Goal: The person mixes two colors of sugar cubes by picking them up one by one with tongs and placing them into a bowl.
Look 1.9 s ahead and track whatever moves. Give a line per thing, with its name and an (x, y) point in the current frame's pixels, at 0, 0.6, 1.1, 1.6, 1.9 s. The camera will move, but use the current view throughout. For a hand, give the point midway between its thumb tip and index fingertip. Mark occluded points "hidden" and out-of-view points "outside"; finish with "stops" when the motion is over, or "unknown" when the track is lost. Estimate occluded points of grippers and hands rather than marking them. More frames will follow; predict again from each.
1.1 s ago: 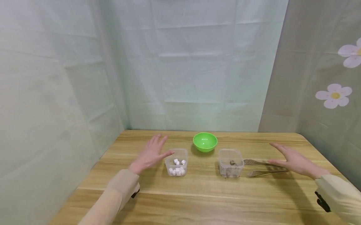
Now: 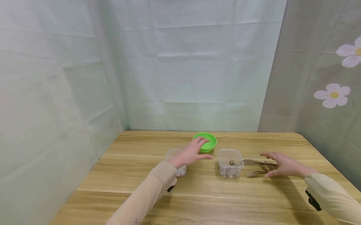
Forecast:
metal tongs: (266, 167) (266, 168) (264, 168) (265, 162) (266, 156)
left hand: (206, 150) (215, 155) (217, 158) stops
right hand: (258, 165) (257, 168) (259, 171) (262, 165) (263, 157)

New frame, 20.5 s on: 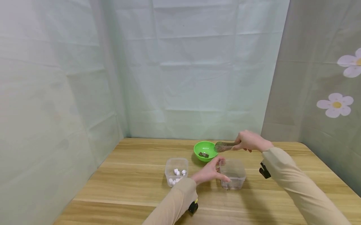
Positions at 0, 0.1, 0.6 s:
metal tongs: hidden (235, 145) (242, 147)

